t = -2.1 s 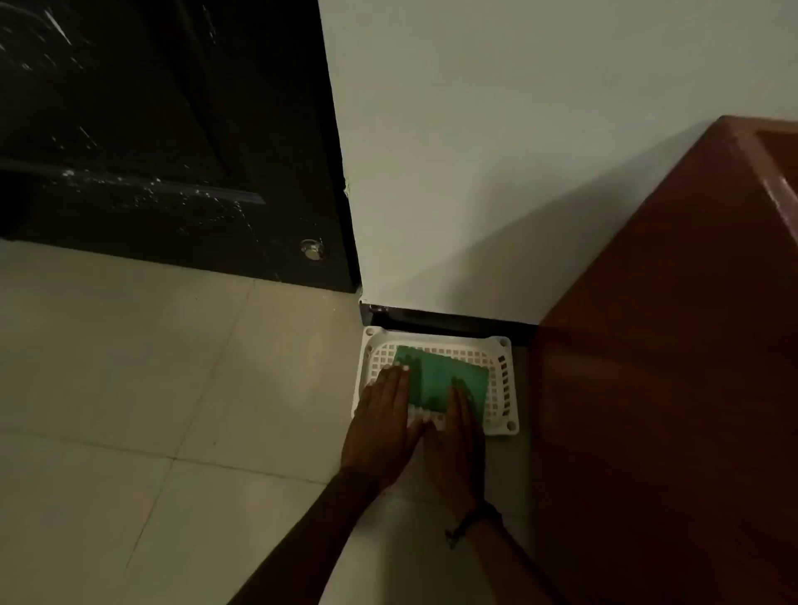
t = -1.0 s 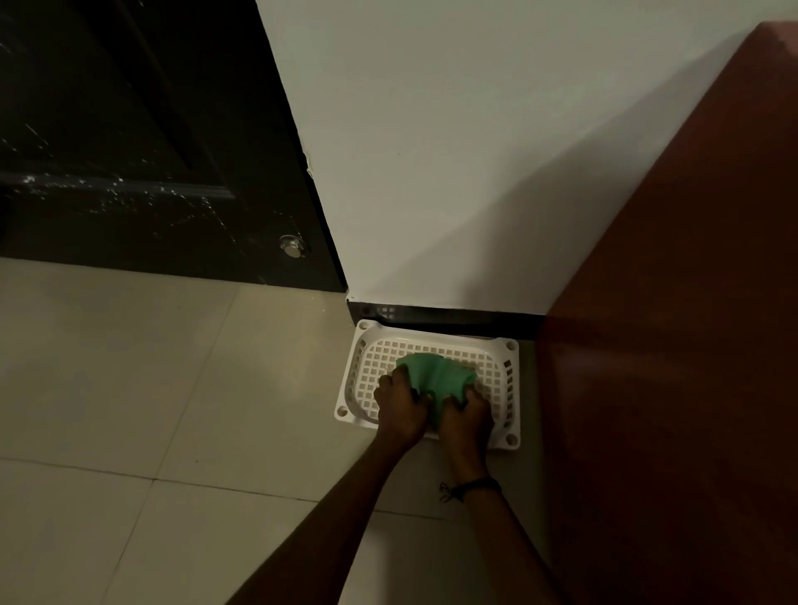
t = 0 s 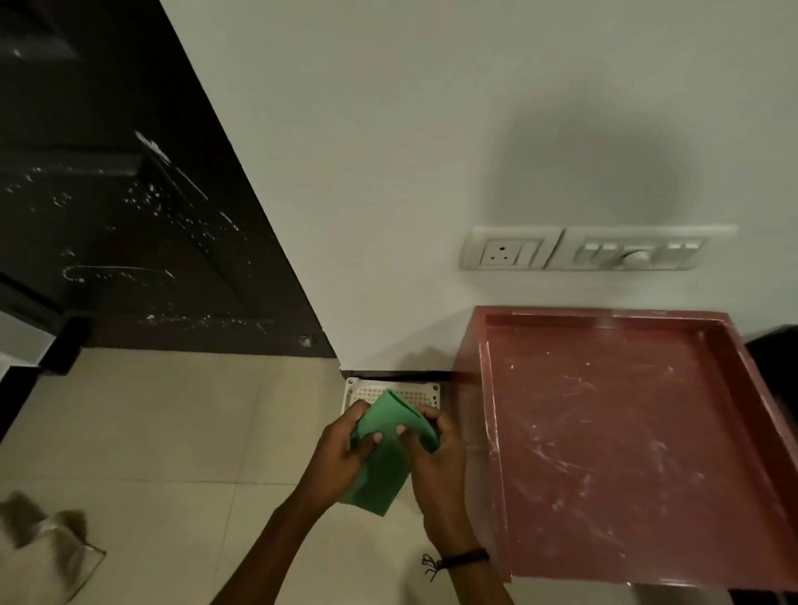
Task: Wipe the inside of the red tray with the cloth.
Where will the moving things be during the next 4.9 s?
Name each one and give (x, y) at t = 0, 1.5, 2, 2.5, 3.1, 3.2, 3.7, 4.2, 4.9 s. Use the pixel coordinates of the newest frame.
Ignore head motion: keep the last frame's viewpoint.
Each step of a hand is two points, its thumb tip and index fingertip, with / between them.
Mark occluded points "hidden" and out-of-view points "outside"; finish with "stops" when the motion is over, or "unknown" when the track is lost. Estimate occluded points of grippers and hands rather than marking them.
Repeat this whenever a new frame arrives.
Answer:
green cloth: (387, 449) (618, 472) (582, 511) (590, 412) (500, 406) (512, 471) (506, 345) (534, 386) (538, 438)
left hand: (381, 431)/(381, 421) (545, 380)/(596, 427) (551, 459)/(545, 474) (506, 447)/(486, 423) (479, 424)/(459, 393) (475, 416)/(456, 385) (499, 422)/(474, 386) (521, 432)/(490, 393) (523, 433)/(493, 395)
right hand: (400, 428)/(410, 411) (630, 476)/(611, 427) (587, 516)/(562, 473) (599, 416)/(588, 412) (503, 424)/(471, 394) (500, 502)/(472, 458) (517, 360)/(494, 326) (522, 404)/(503, 368) (507, 465)/(501, 418)

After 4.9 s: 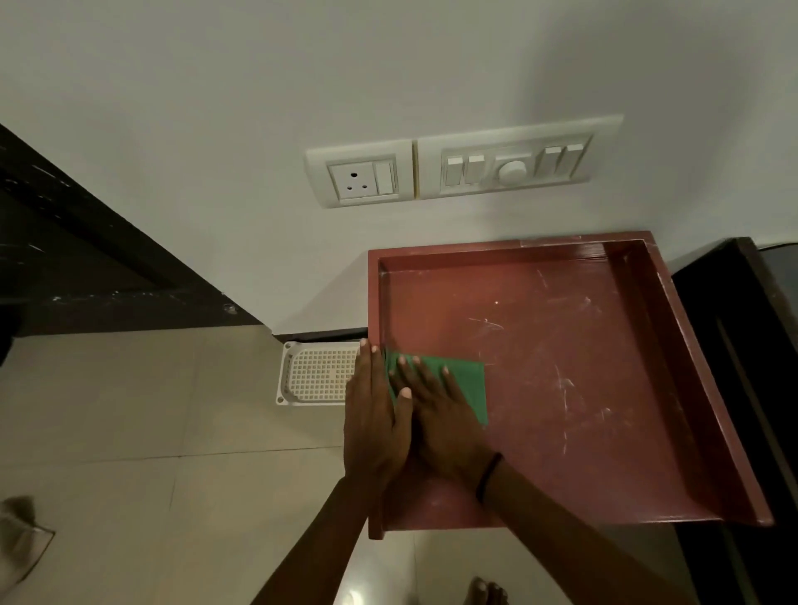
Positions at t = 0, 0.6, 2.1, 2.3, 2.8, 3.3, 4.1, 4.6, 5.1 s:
green cloth: (438, 388) (456, 372) (537, 324) (586, 309) (540, 451) (531, 448) (469, 525) (479, 512) (466, 487)
left hand: (400, 385)/(373, 346) (447, 395)/(421, 349) (462, 429)/(435, 366) (469, 423)/(442, 356) (445, 415)/(435, 369) (446, 397)/(434, 368) (528, 417)/(508, 381) (470, 403)/(468, 378) (445, 425)/(442, 401)
right hand: (405, 418)/(397, 370) (432, 402)/(425, 358) (530, 346)/(515, 304) (564, 318)/(569, 278) (518, 486)/(509, 426) (504, 473)/(508, 412) (441, 565)/(433, 497) (459, 539)/(453, 472) (444, 516)/(417, 463)

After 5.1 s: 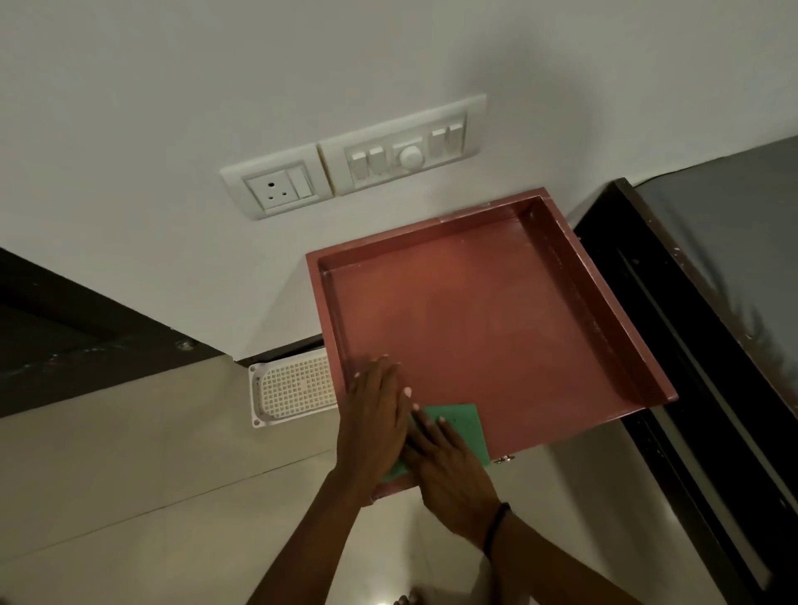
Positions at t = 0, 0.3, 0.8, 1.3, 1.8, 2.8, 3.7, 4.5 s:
green cloth: (436, 439) (400, 341) (385, 347) (368, 301) (418, 277) (352, 260) (420, 248) (456, 231)
left hand: (404, 387)/(399, 370) (396, 389)/(378, 359) (397, 391)/(376, 353) (404, 394)/(386, 373) (408, 399)/(391, 377) (418, 394)/(396, 373) (405, 336)/(377, 305) (410, 338)/(382, 310)
right hand: (423, 469)/(390, 431) (382, 365)/(371, 331) (363, 372)/(358, 344) (346, 316)/(334, 294) (408, 280)/(397, 262) (357, 270)/(329, 257) (425, 258)/(405, 244) (472, 239)/(450, 223)

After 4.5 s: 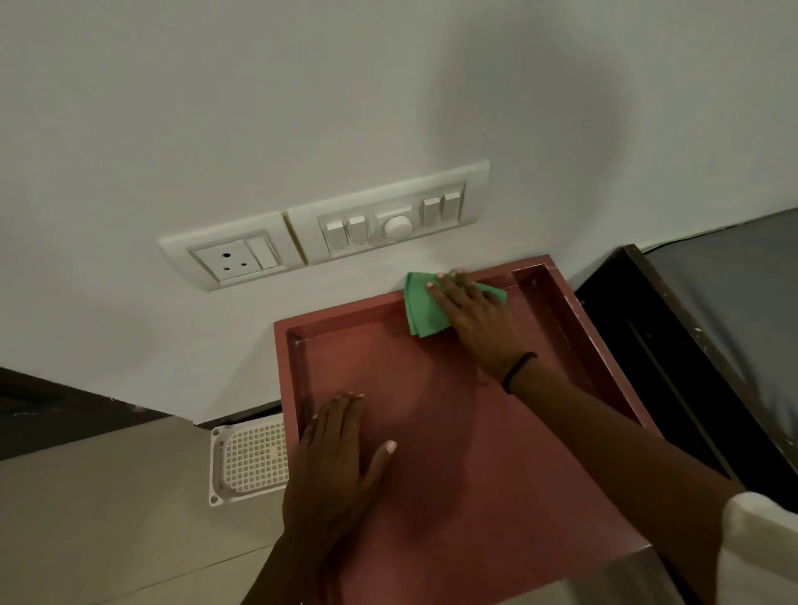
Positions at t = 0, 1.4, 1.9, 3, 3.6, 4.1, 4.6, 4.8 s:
green cloth: (449, 302) (468, 491) (467, 446) (562, 528) (542, 470) (504, 597) (631, 384) (617, 434)
left hand: (389, 440)/(359, 397) (451, 527)/(419, 461) (445, 551)/(417, 460) (487, 563)/(466, 485) (492, 550)/(476, 482) outside outside/(499, 557) outside/(468, 557)
right hand: (467, 314)/(443, 292) (474, 551)/(459, 489) (465, 473)/(454, 444) outside/(573, 520) (536, 499)/(513, 447) outside (632, 398)/(609, 353) (635, 488)/(624, 430)

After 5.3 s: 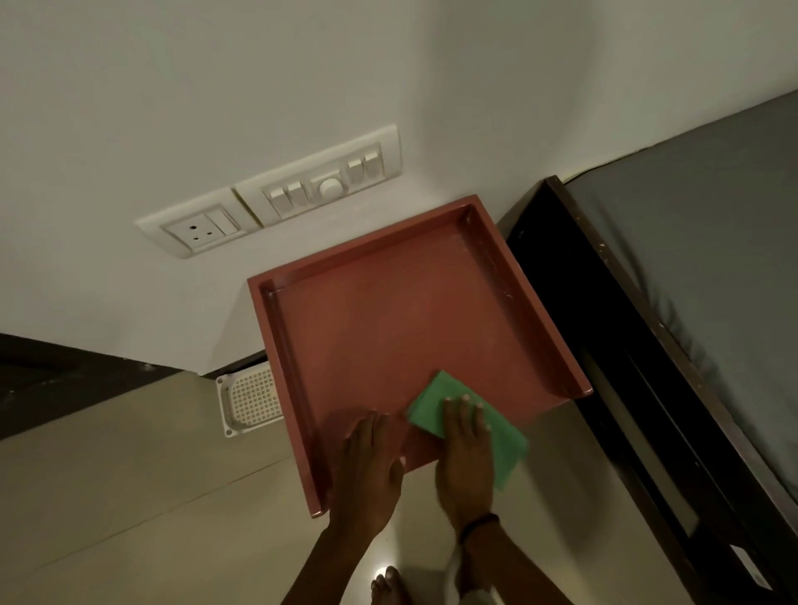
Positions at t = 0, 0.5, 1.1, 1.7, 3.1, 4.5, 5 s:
green cloth: (468, 424) (456, 348) (396, 421) (392, 395) (341, 299) (485, 313) (455, 268)
left hand: (399, 458)/(386, 415) (379, 471)/(365, 430) (372, 483)/(367, 448) (377, 431)/(363, 394) (333, 373)/(319, 346) (388, 371)/(362, 333) (388, 371)/(362, 333)
right hand: (452, 456)/(447, 405) (449, 376)/(435, 334) (396, 459)/(372, 432) (375, 436)/(361, 393) (340, 316)/(317, 295) (486, 341)/(471, 301) (449, 293)/(436, 259)

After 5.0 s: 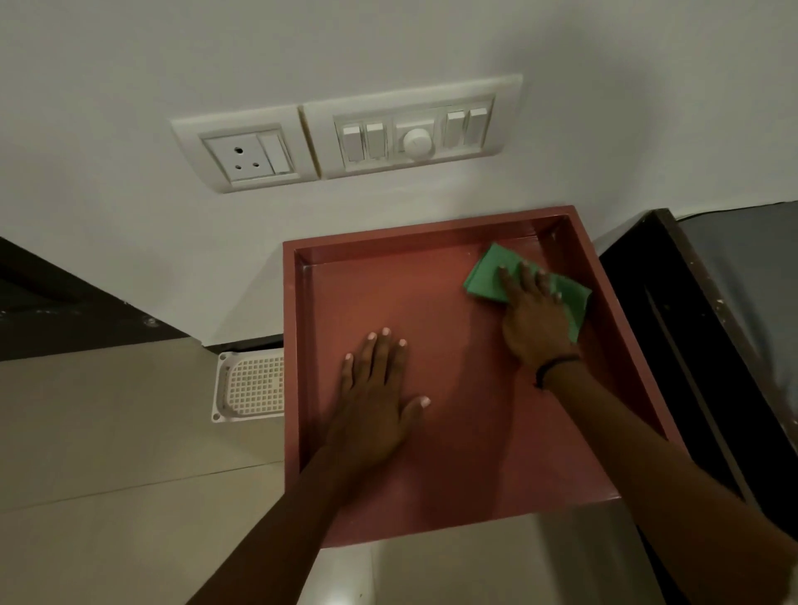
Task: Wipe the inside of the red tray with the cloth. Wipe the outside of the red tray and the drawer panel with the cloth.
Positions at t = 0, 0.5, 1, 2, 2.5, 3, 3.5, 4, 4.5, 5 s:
green cloth: (529, 288) (466, 383) (457, 437) (482, 474) (490, 487) (495, 527) (458, 540) (455, 530) (414, 534) (432, 536)
left hand: (423, 392)/(401, 338) (408, 389)/(398, 336) (386, 416)/(396, 366) (429, 509)/(418, 455) (434, 508)/(421, 461) (442, 537)/(425, 492) (421, 559)/(422, 533) (388, 554)/(402, 531) (366, 569)/(362, 539) (381, 541)/(379, 521)
right hand: (515, 317)/(506, 273) (449, 412)/(433, 360) (442, 473)/(417, 420) (467, 507)/(440, 465) (473, 518)/(442, 471) (479, 555)/(452, 502) (470, 557)/(461, 541) (454, 543)/(450, 527) (394, 547)/(391, 528) (436, 552)/(406, 523)

